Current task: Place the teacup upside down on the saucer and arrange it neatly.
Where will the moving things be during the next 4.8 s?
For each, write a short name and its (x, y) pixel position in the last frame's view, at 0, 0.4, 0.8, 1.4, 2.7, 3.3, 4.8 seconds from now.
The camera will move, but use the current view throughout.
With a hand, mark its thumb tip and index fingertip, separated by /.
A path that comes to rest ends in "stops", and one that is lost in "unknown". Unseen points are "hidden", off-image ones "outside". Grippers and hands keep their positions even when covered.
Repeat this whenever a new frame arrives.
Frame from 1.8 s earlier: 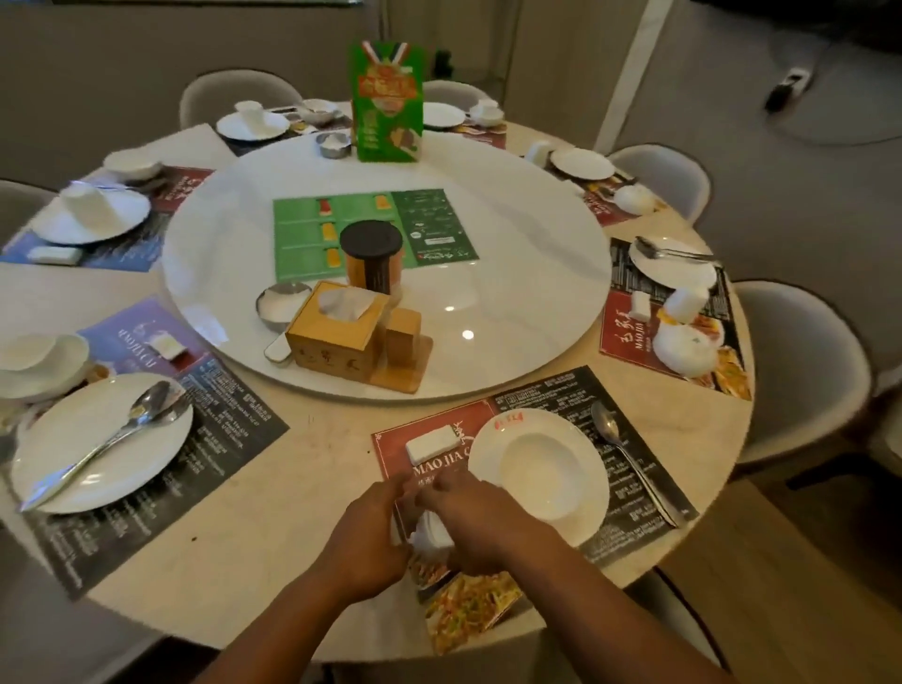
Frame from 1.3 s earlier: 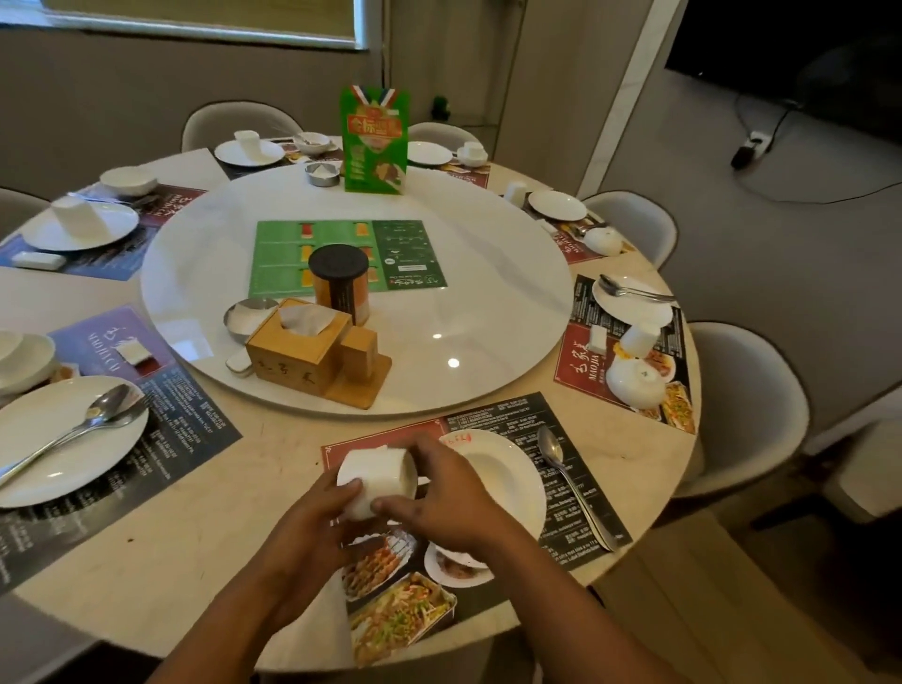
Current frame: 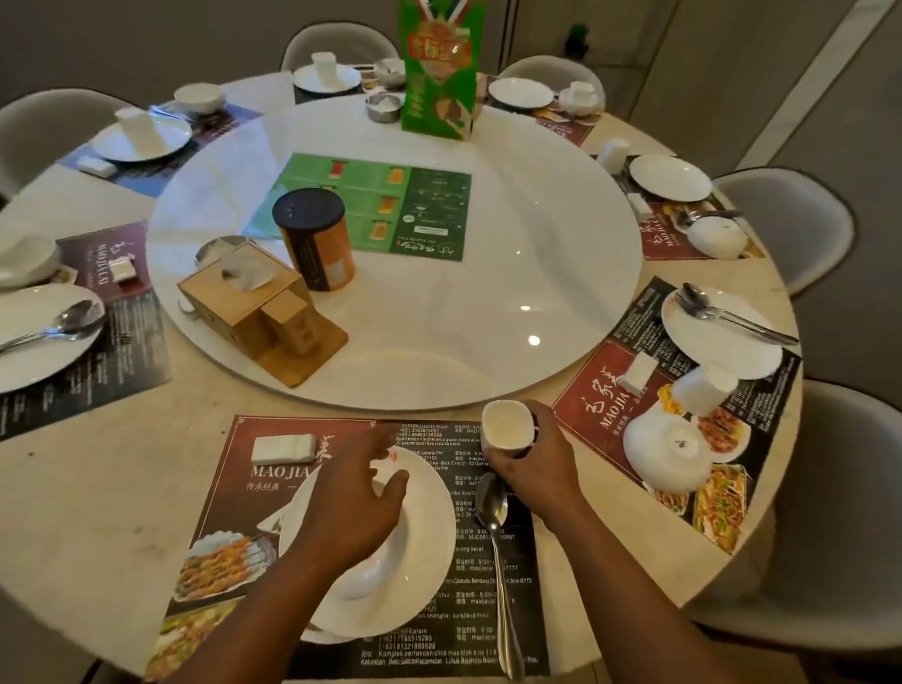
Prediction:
white chopstick rest: (283, 448) (283, 448) (283, 448) (274, 449) (421, 432) stops
small white bowl: (359, 560) (359, 560) (359, 560) (359, 560) (359, 560) (352, 539) (257, 447)
left hand: (405, 471)/(395, 422) (389, 466)/(378, 419) (318, 455)/(307, 416) (241, 480)/(234, 441) (326, 471)/(321, 429) (318, 533)/(322, 491) (287, 537)/(286, 509)
right hand: (484, 453)/(513, 406) (490, 453)/(520, 407) (433, 417)/(435, 391) (296, 459)/(284, 431) (452, 433)/(433, 419) (387, 528)/(390, 486) (427, 527)/(445, 491)

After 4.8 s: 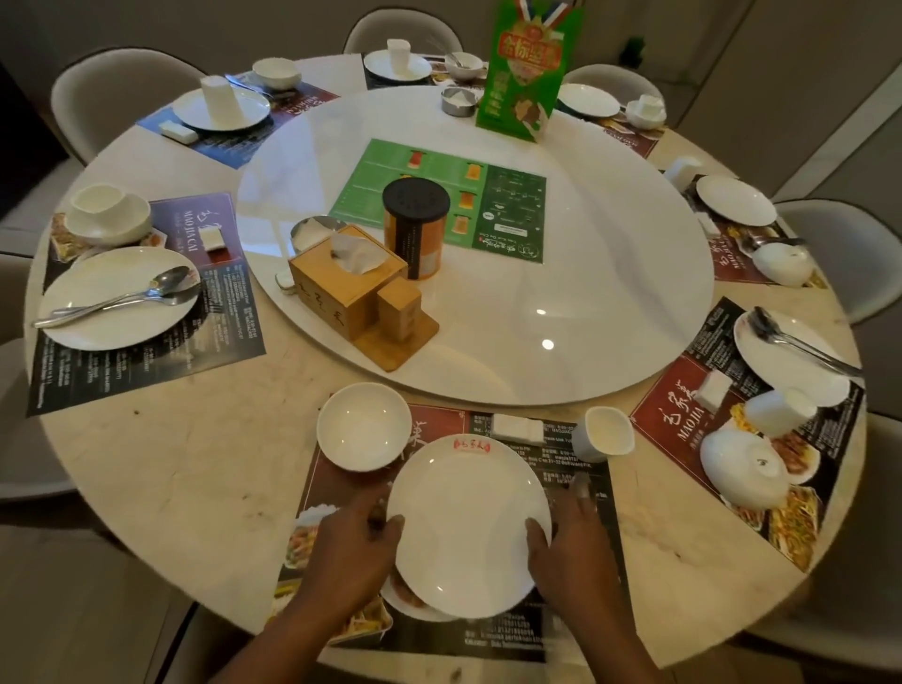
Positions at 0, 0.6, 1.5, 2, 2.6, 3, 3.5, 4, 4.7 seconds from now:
white plate with red logo: (468, 526) (477, 555) (480, 544) stops
metal spoon: (582, 494) (582, 494) (584, 556) (541, 568) (448, 548) (438, 548) (436, 547) (436, 548) (442, 535)
metal fork: hidden hidden hidden (601, 546) (596, 573) (592, 565) (536, 560) (504, 548) (506, 538)
left hand: (404, 516)/(405, 489) (406, 562)/(404, 517) (477, 552)/(465, 501) (538, 527)/(546, 550) (462, 522)/(459, 521) (450, 522)/(442, 522) (451, 518)/(434, 504) (448, 518)/(430, 499) (426, 554)/(417, 495)
right hand: (527, 519)/(542, 486) (545, 564)/(554, 514) (585, 562)/(588, 551) (544, 568)/(561, 562) (588, 552)/(596, 536) (579, 562)/(586, 535) (533, 554)/(533, 524) (497, 545)/(500, 511) (539, 557)/(541, 502)

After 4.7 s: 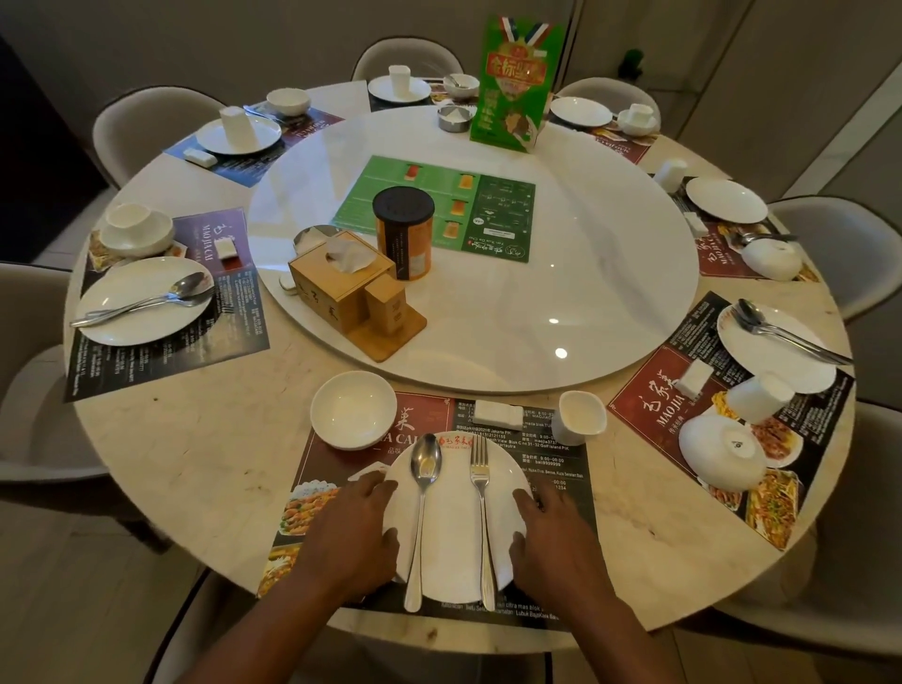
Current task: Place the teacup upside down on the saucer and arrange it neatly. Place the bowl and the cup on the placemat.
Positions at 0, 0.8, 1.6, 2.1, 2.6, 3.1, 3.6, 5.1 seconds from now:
white teacup: (579, 417) (579, 417) (577, 417) (573, 430) (566, 433) stops
small white bowl: (354, 409) (354, 409) (355, 408) (356, 404) (356, 405) (356, 406) (357, 411) (379, 411)
left hand: (404, 521)/(399, 470) (406, 516)/(407, 461) (379, 450)/(317, 408) (379, 445)/(323, 407) (378, 445)/(323, 408) (366, 450)/(341, 431) (367, 455)/(343, 439) (776, 484)/(763, 455)
right hand: (511, 528)/(516, 479) (513, 519)/(526, 474) (556, 426)/(598, 401) (549, 441)/(593, 414) (543, 445)/(586, 417) (543, 447)/(582, 420) (542, 446)/(580, 422) outside

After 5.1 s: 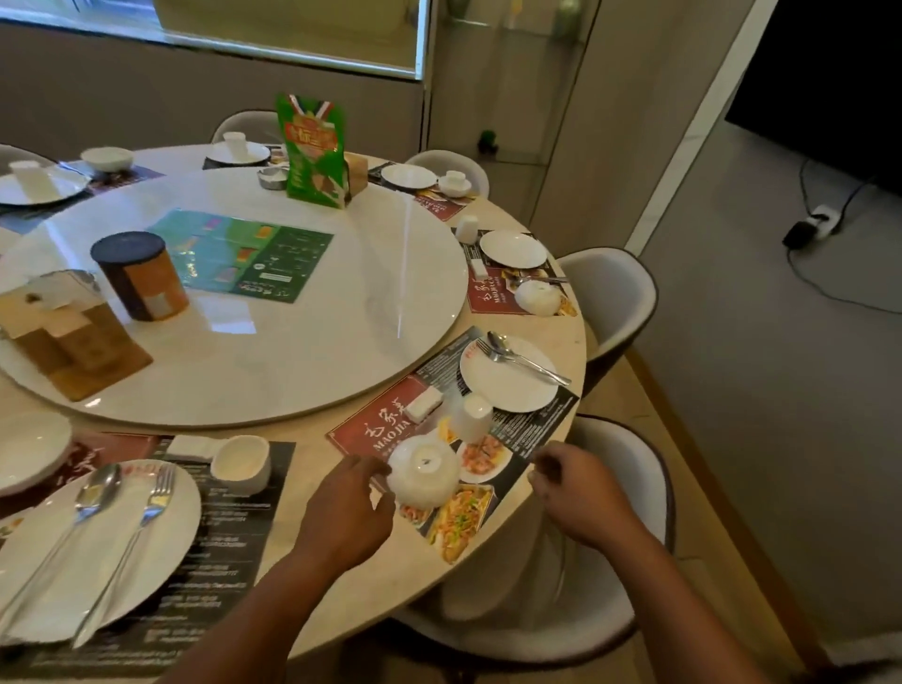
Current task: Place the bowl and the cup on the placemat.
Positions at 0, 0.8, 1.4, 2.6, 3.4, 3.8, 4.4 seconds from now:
small white bowl: (423, 470) (419, 470) (414, 463) (366, 429) stops
white teacup: (471, 416) (471, 416) (471, 416) (471, 416) (466, 410) (468, 365) (434, 469)
left hand: (399, 492)/(395, 465) (394, 445)/(380, 439) (419, 482)/(397, 442) (341, 433)/(329, 429) (448, 418)/(436, 401) (461, 415)/(443, 398) (459, 459)/(427, 444)
right hand: (528, 474)/(526, 458) (442, 494)/(407, 446) (434, 475)/(401, 429) (391, 389)/(384, 387) (476, 414)/(450, 380) (483, 372)/(464, 338) (446, 477)/(419, 451)

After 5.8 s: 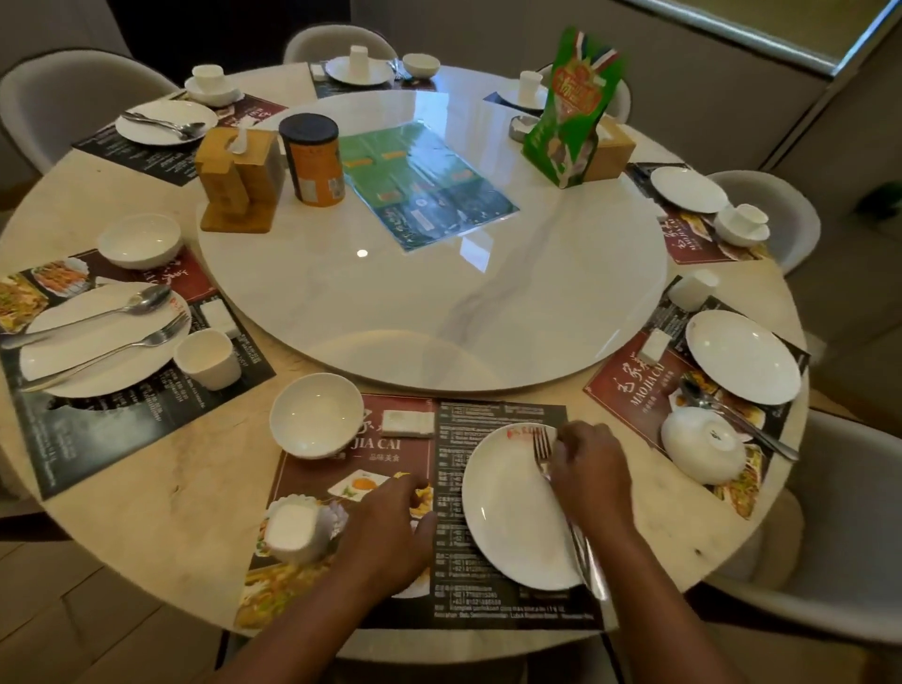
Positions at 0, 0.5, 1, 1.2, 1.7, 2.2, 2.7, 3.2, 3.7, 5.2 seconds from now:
white teacup: (299, 529) (299, 529) (299, 529) (299, 529) (281, 531) (462, 434) (564, 426) (557, 434) stops
white plate with red logo: (536, 505) (526, 511) (445, 535) (435, 536) stops
white chopstick rest: (407, 422) (407, 422) (407, 422) (407, 422) (407, 422) (407, 422) (407, 422) (419, 419) (418, 420) (495, 411)
left hand: (442, 507)/(435, 481) (461, 511)/(465, 479) (377, 565)/(380, 512) (367, 576)/(371, 526) (260, 583)/(252, 571) (353, 513)/(351, 469) (430, 470)/(434, 429) (415, 466)/(411, 415) (406, 473)/(422, 418) (467, 468)/(489, 413)
right hand: (557, 440)/(559, 428) (595, 501)/(596, 479) (525, 527)/(513, 509) (512, 523)/(511, 506) (279, 557)/(268, 486) (457, 450)/(455, 424) (544, 445)/(569, 400) (542, 456)/(566, 397) (535, 453)/(571, 417) (538, 460)/(573, 421)

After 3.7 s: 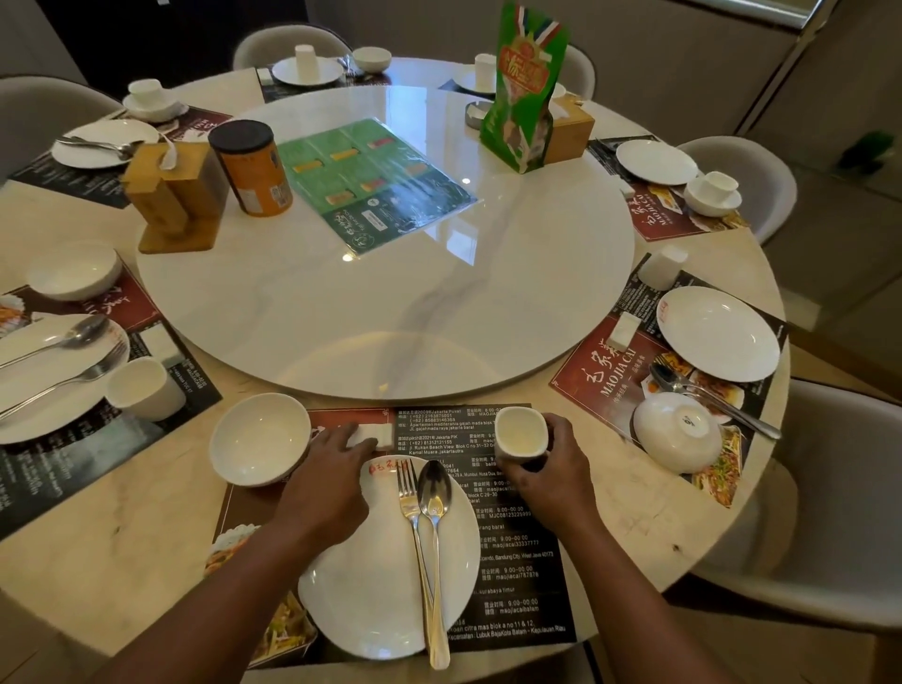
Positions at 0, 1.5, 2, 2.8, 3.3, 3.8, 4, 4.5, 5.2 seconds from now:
white chopstick rest: (368, 434) (450, 418) stops
metal spoon: (437, 560) (437, 560) (437, 560) (437, 560) (437, 560) (438, 544) (437, 544) (373, 571) (356, 558)
left hand: (359, 491)/(375, 431) (425, 481)/(446, 419) (421, 486)/(445, 418) (307, 544)/(323, 516) (319, 529)/(317, 495) (365, 536)/(364, 499) (378, 535)/(381, 513) (371, 550)/(370, 543) (357, 530)/(361, 529)
right hand: (496, 459)/(531, 417) (498, 465)/(533, 421) (500, 465)/(534, 422) (472, 546)/(473, 530) (438, 542)/(444, 533) (431, 531)/(434, 519) (432, 527)/(438, 523) (371, 561)/(387, 551) (409, 552)/(412, 521)

